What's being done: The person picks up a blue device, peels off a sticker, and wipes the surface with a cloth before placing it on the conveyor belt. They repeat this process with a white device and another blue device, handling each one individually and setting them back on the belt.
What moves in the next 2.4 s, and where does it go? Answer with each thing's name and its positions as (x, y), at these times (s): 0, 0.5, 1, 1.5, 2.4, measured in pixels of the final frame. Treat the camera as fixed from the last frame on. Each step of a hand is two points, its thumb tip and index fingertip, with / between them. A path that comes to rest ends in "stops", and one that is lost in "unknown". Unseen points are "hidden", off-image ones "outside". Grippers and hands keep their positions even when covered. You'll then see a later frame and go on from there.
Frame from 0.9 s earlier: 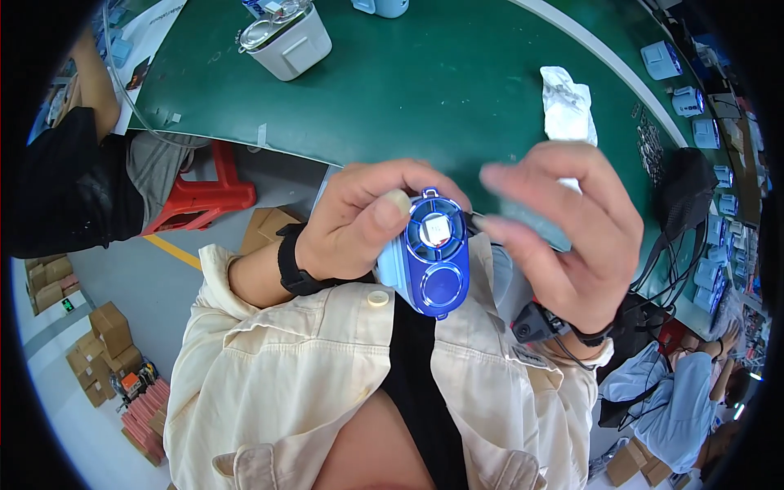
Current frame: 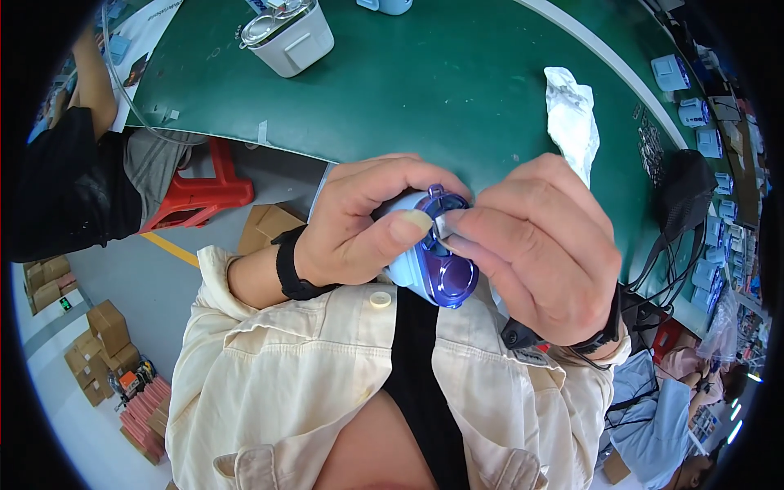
right hand: (463, 252)/(470, 216) (468, 246)/(475, 214) (466, 250)/(468, 210) (460, 246)/(463, 211) (419, 305)/(422, 207)

